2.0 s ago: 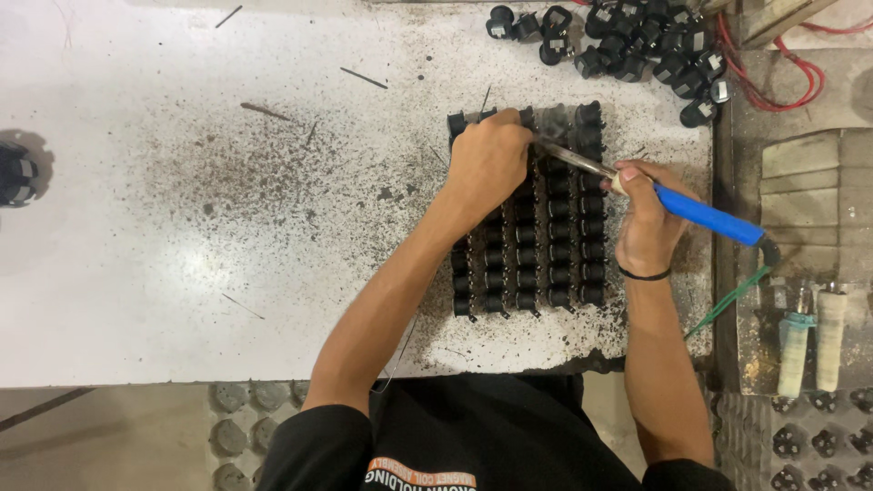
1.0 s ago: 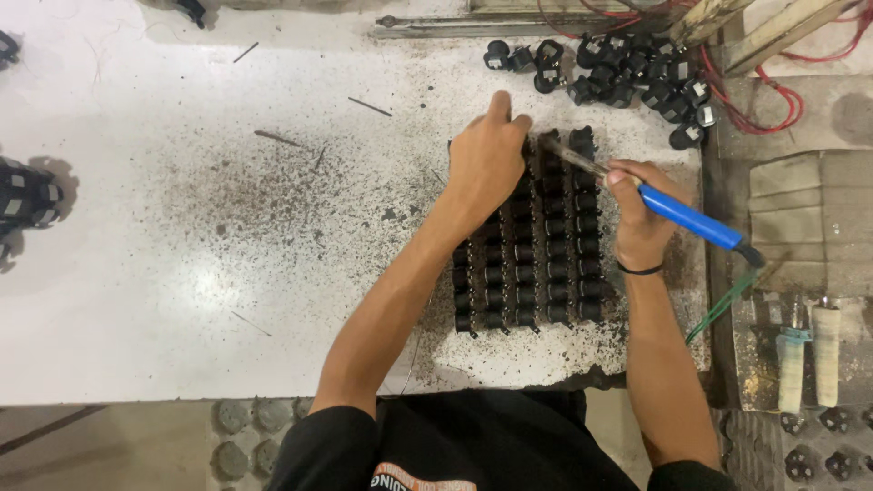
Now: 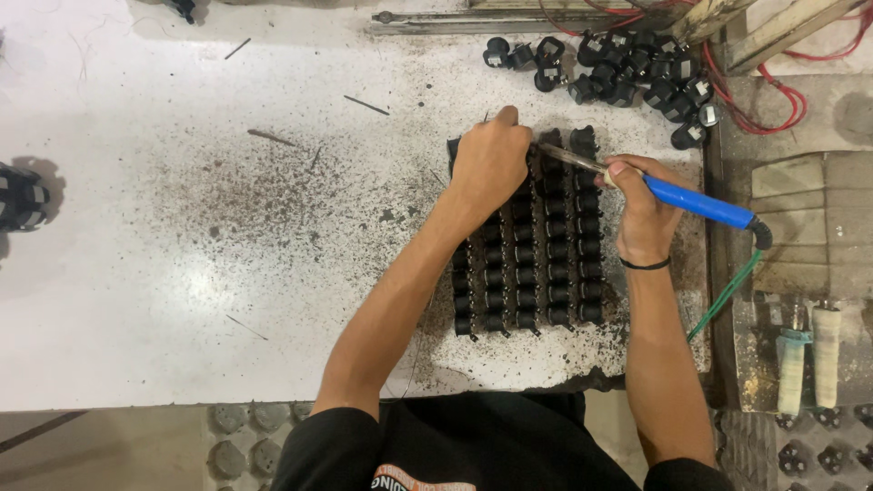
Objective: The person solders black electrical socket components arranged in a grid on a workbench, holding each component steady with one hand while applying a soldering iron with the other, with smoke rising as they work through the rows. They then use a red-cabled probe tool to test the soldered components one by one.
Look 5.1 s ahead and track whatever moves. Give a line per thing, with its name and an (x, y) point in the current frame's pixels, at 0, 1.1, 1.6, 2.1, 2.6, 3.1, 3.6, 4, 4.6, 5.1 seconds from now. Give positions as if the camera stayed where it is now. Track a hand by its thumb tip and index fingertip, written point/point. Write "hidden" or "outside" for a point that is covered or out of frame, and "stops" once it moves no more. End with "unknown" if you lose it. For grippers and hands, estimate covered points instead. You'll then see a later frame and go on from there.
soldering iron with long blue handle: (657, 190) (689, 196) (866, 460) outside (865, 351) (861, 343) (862, 345) (862, 345) (862, 345) hidden
soldering iron with cream-taped blue handle: hidden hidden outside outside outside (827, 391) (760, 432) (633, 306) (704, 181) (664, 197)
thin solder wire: hidden (437, 308) (357, 355) (438, 373) (502, 387) (553, 398) (617, 411) (603, 322) (417, 360) (391, 349)
left hand: (516, 147)/(520, 145) (512, 139)/(513, 137) (350, 171)/(370, 159) unknown
right hand: (617, 161)/(611, 152) (645, 166)/(639, 153) (842, 414)/(836, 403) outside/(848, 388) (829, 339)/(844, 329) (854, 314)/outside (728, 420)/(767, 433) (588, 375)/(611, 364) (685, 175)/(666, 153) (635, 188)/(630, 176)

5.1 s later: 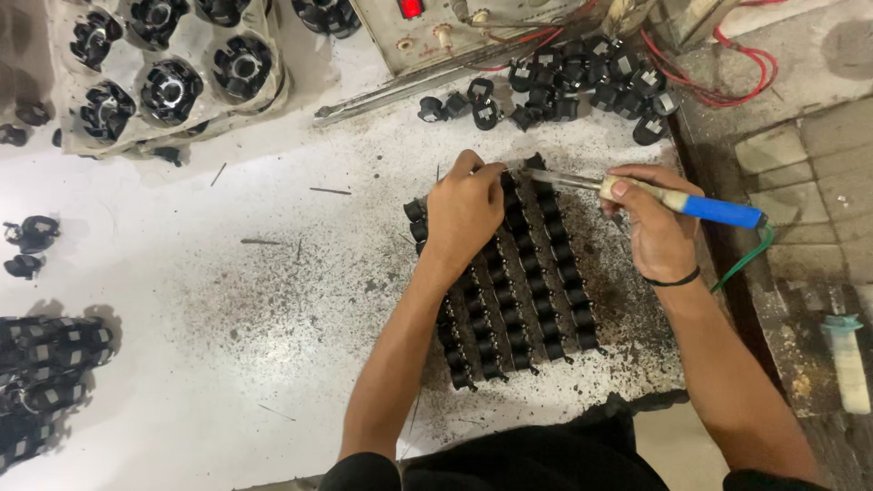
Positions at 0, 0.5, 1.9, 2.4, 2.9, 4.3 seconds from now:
soldering iron with cream-taped blue handle: (647, 195) (644, 200) (646, 197) (675, 206) (653, 216) (675, 209)
left hand: (493, 181)/(500, 170) (503, 183)/(510, 175) (503, 180)/(507, 176) (499, 184)/(498, 177) (511, 201)/(516, 193) (515, 195)/(511, 189)
right hand: (623, 186)/(616, 173) (623, 195)/(617, 181) (627, 191)/(617, 177) (659, 194)/(649, 184) (635, 206)/(624, 197) (659, 198)/(647, 192)

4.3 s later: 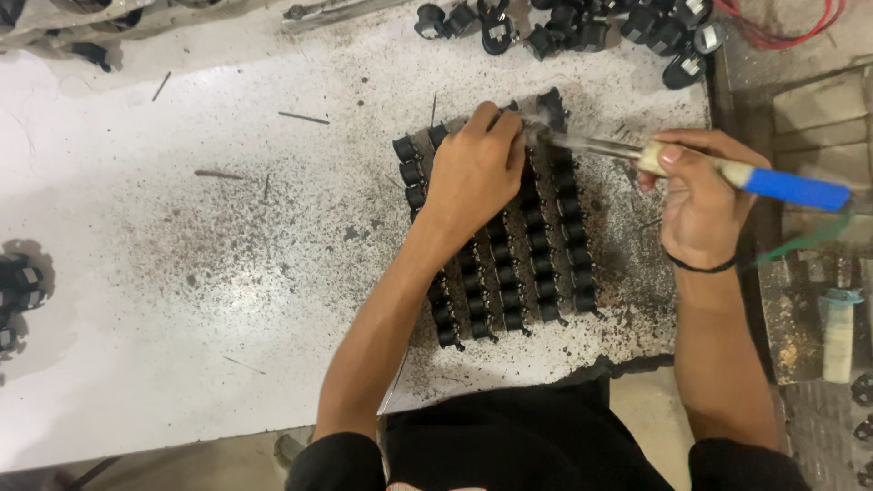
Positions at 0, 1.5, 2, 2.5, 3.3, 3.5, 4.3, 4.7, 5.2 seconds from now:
soldering iron with cream-taped blue handle: (696, 165) (684, 196) (693, 194) (681, 236) (698, 232) (691, 231) (695, 265) (700, 259) (708, 260)
thin solder wire: (402, 368) (417, 368) (415, 372) (418, 373) (425, 373) (425, 373) hidden hidden hidden
left hand: (515, 138)/(512, 131) (516, 171)/(524, 162) (522, 163)/(518, 160) (518, 198)/(529, 182) (519, 199)/(531, 187) (520, 199)/(529, 188) (520, 223)/(534, 205) stops
right hand: (674, 152)/(661, 145) (667, 183)/(655, 177) (682, 186)/(666, 177) (662, 220)/(653, 211) (679, 218)/(671, 205) (675, 215)/(665, 206) (676, 252)/(676, 239) (676, 245)/(667, 234) (689, 247)/(678, 233)

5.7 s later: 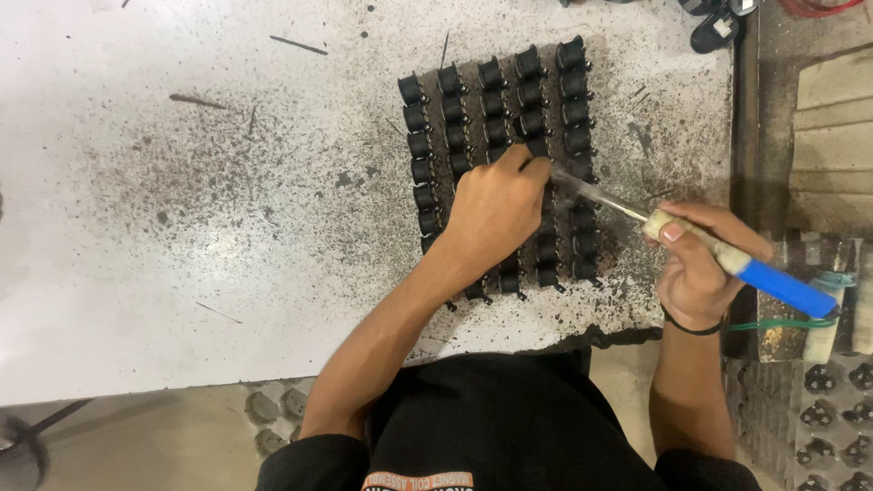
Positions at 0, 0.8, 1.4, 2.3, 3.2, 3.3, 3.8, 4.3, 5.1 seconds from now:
soldering iron with cream-taped blue handle: (698, 241) (699, 268) (706, 270) (720, 259) (700, 299) (699, 300) (711, 296) (721, 308) (705, 320)
left hand: (534, 182)/(541, 171) (530, 217)/(542, 201) (535, 214)/(548, 201) (540, 205)/(541, 195) (535, 246)/(545, 227) (535, 245)/(545, 227) (533, 241)/(545, 222) (530, 250)/(535, 232) (539, 273)/(547, 255)
right hand: (682, 223)/(672, 211) (681, 254)/(670, 241) (688, 256)/(676, 243) (705, 248)/(692, 236) (683, 284)/(673, 267) (684, 288)/(673, 270) (690, 285)/(682, 268) (712, 295)/(699, 278) (690, 306)/(675, 291)

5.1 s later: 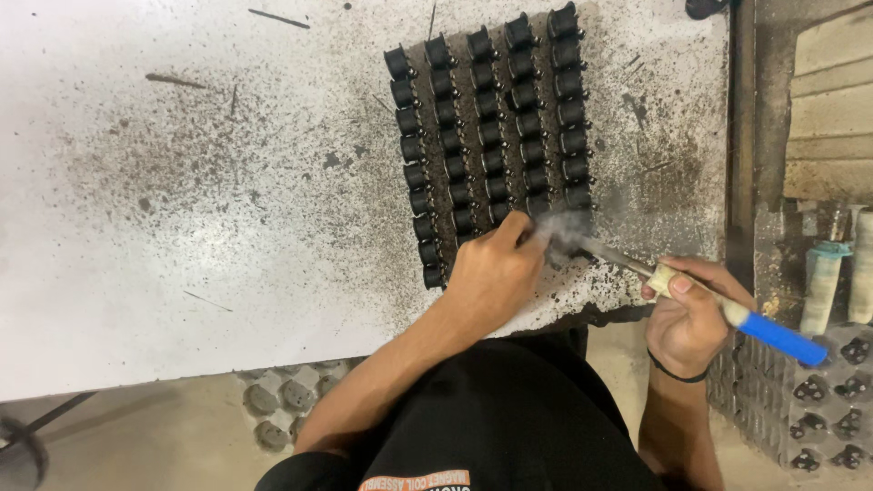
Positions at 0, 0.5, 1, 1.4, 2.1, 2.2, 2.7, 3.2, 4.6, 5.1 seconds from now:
soldering iron with cream-taped blue handle: (701, 296) (703, 314) (701, 303) (724, 320) (700, 321) (696, 332) (699, 332) (697, 330) (710, 342) (717, 338)
left hand: (534, 254)/(542, 236) (529, 253)/(542, 230) (524, 251)/(540, 227) (530, 261)/(537, 242) (538, 281)/(544, 257) (534, 281)/(545, 256) (528, 289)/(539, 259) (536, 283)/(544, 253) (560, 271)/(577, 255) (555, 272)/(573, 247)
right hand: (686, 283)/(670, 268) (684, 301)/(681, 279) (683, 293)/(674, 276) (712, 306)/(698, 288) (686, 308)/(669, 293) (683, 316)/(669, 298) (689, 319)/(677, 302) (688, 318)/(676, 298) (697, 320)/(684, 308) (704, 321)/(692, 307)

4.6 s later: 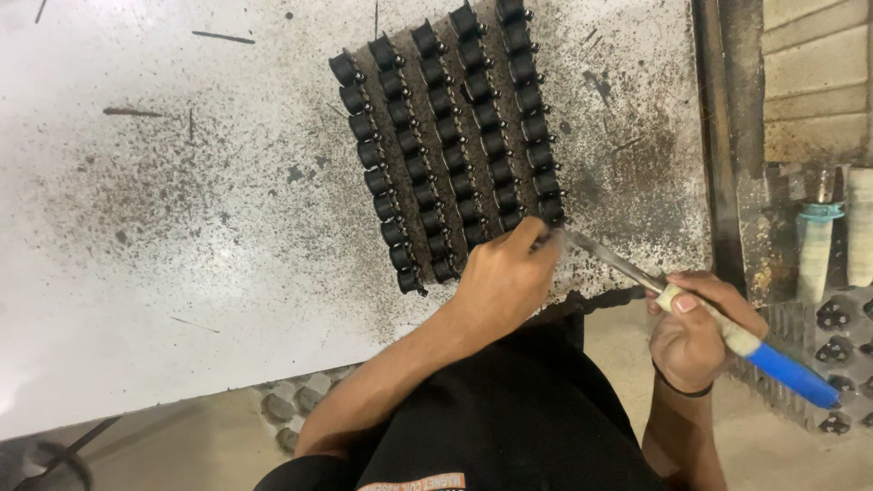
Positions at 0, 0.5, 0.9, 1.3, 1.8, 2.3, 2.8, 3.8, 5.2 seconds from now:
soldering iron with cream-taped blue handle: (709, 318) (717, 313) (721, 309) (731, 289) (713, 283) (718, 281) (721, 281) (741, 268) (707, 242)
left hand: (546, 260)/(562, 242) (542, 260)/(557, 234) (545, 257)/(560, 233) (555, 247)/(561, 229) (533, 240)/(553, 206) (541, 228)/(556, 206) (547, 235)/(553, 219) (544, 231)/(555, 207) (540, 202)/(545, 188)
right hand: (694, 296)/(680, 284) (702, 296)/(689, 283) (704, 290)/(688, 282) (722, 271)/(711, 260) (692, 267)/(680, 254) (701, 264)/(685, 251) (706, 262)/(690, 253) (725, 253)/(707, 243) (701, 223)/(688, 213)

